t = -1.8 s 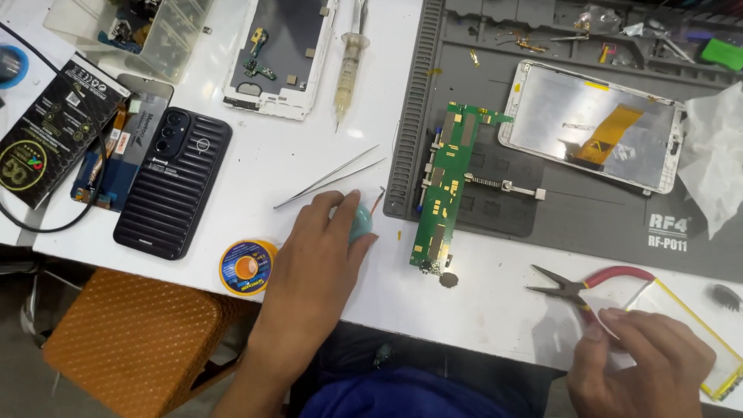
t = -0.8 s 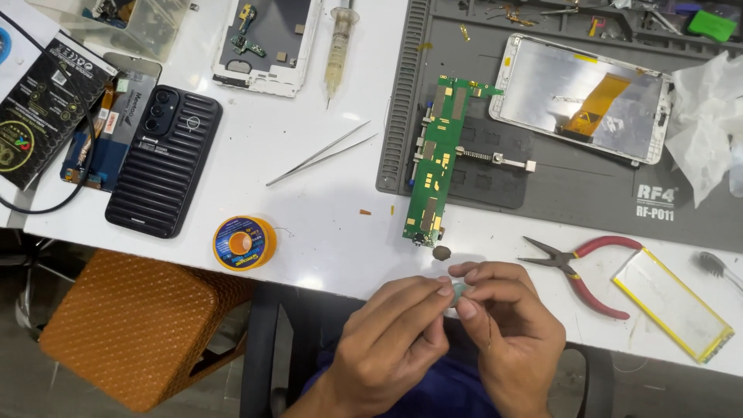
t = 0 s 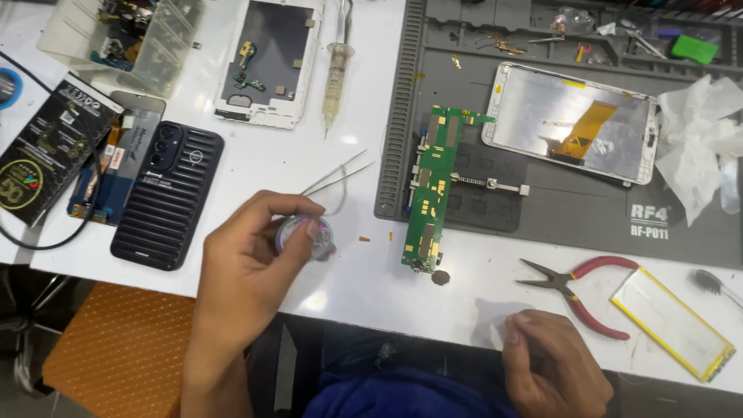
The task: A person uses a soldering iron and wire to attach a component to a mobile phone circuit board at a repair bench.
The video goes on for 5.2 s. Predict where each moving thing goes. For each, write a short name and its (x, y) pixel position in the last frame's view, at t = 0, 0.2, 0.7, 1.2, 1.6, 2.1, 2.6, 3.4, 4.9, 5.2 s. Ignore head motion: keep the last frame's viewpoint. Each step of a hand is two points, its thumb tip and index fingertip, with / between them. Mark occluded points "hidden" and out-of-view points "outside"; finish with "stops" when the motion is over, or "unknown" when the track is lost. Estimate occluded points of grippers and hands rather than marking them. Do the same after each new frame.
teal desoldering wick spool: (302, 237) (360, 289) (449, 337) (478, 361) (469, 354) (461, 339) (463, 341) (466, 337) (500, 355) (507, 357)
red-handled pliers: (564, 282) (564, 282) (564, 282) (564, 282) (564, 282) (564, 282) (564, 282) (564, 282) (543, 350) (549, 351)
left hand: (313, 227)/(318, 215) (378, 272)/(380, 261) (473, 334)/(475, 335) (501, 356)/(504, 354) (489, 343)/(494, 346) (483, 329)/(485, 334) (486, 332)/(488, 338) (488, 324)/(490, 327) (519, 341)/(524, 333) (526, 344)/(534, 334)
right hand: (518, 321)/(519, 321) (520, 326)/(526, 322) (537, 339)/(544, 330) (560, 329)/(531, 280) (511, 351)/(511, 326) (550, 326)/(541, 294) (518, 335)/(541, 300) (547, 327)/(589, 276) (529, 342)/(541, 325) (535, 337)/(545, 334)

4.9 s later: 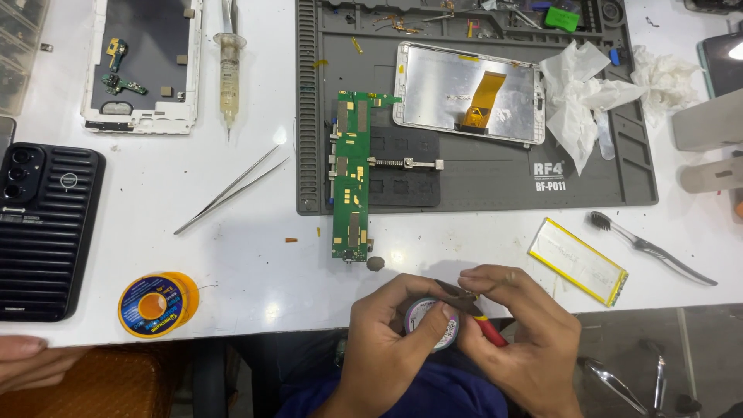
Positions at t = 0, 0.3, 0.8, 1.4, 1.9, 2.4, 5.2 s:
teal desoldering wick spool: (431, 323) (437, 323) (436, 320) (452, 321) (461, 328) (450, 340) (454, 239)
red-handled pliers: (474, 309) (479, 308) (480, 306) (495, 306) (508, 318) (499, 323) hidden
left hand: (448, 306)/(453, 297) (456, 306)/(461, 296) (456, 303)/(458, 296) (472, 306)/(474, 299) (483, 314)/(485, 311) (468, 330)/(470, 325) outside
right hand: (459, 304)/(467, 285) (464, 298)/(471, 294) (466, 301)/(473, 287) (489, 295)/(491, 300) (492, 300)/(507, 321) (475, 310)/(483, 312) unknown

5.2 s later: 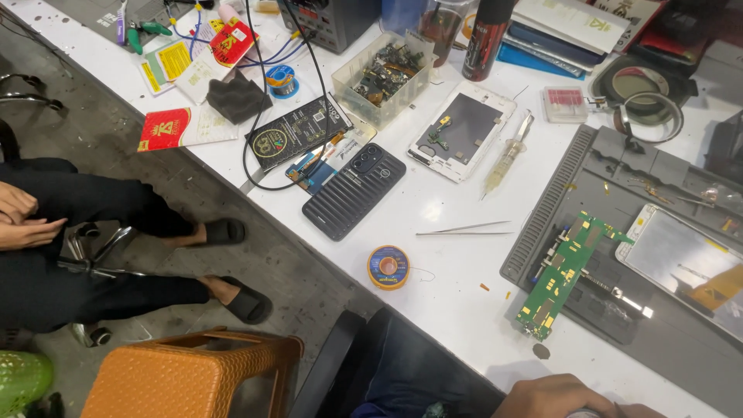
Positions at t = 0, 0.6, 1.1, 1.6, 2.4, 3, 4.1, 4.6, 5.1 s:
teal desoldering wick spool: (584, 413) outside outside outside outside outside hidden hidden hidden
left hand: (48, 228)/(69, 219) outside outside/(646, 416) (628, 417)/(636, 417) outside/(641, 416) outside unknown

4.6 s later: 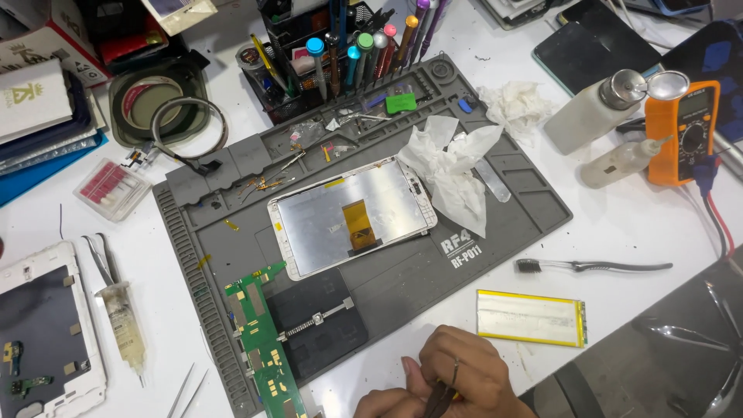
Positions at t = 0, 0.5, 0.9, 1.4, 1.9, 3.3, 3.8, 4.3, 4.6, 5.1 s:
teal desoldering wick spool: hidden hidden hidden outside outside (389, 412) (393, 417) (399, 410) (428, 389) (428, 386)
red-handled pliers: (439, 401) (442, 405) (441, 395) (465, 394) (450, 372) (452, 358) stops
blue utility knife: (337, 26) (337, 26) (337, 26) (337, 26) (337, 26) (337, 26) (337, 26) (480, 185) (569, 285) (592, 342)
right hand: (404, 356)/(436, 380) (400, 365)/(437, 389) (394, 368)/(422, 382) (436, 380)/(443, 370) (412, 411)/(427, 357) outside/(492, 7) unknown

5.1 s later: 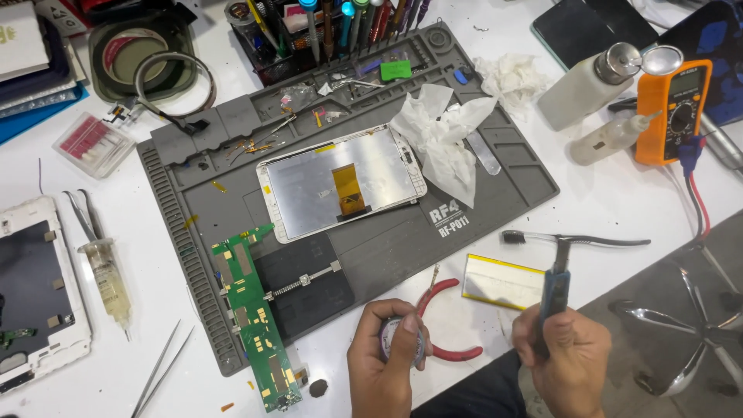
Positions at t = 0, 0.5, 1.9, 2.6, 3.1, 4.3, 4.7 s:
teal desoldering wick spool: (402, 341) (408, 347) (411, 355) (419, 362) (410, 367) (398, 369) (378, 401)
blue utility knife: (555, 296) (467, 338) (473, 336) (531, 302) (483, 321) (694, 238) (573, 193)
left hand: (410, 316)/(419, 319) (416, 320)/(427, 316) (429, 330)/(436, 340) (431, 333)/(445, 344) (441, 344)/(441, 345) (422, 350)/(427, 347) (405, 380)/(407, 373)
right hand: (560, 317)/(525, 332) (471, 361)/(465, 326) (468, 348)/(445, 328) (507, 313)/(510, 282) (452, 332)/(449, 321) (661, 222)/(683, 198) (596, 178)/(574, 166)

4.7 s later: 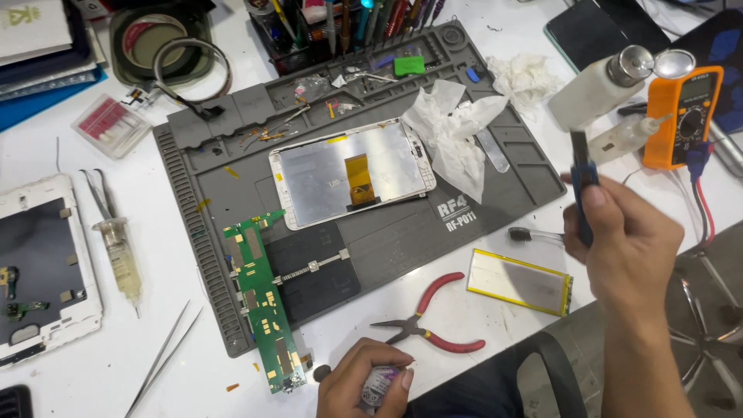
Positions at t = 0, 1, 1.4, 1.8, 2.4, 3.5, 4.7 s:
teal desoldering wick spool: (382, 387) (391, 376) (378, 372) (375, 361) (97, 385) (95, 394) (95, 394)
left hand: (409, 368)/(410, 361) (400, 358)/(400, 358) (376, 376)/(384, 350) (369, 374)/(366, 336) (79, 414)/(53, 391) (287, 399)/(272, 394) outside/(241, 405)

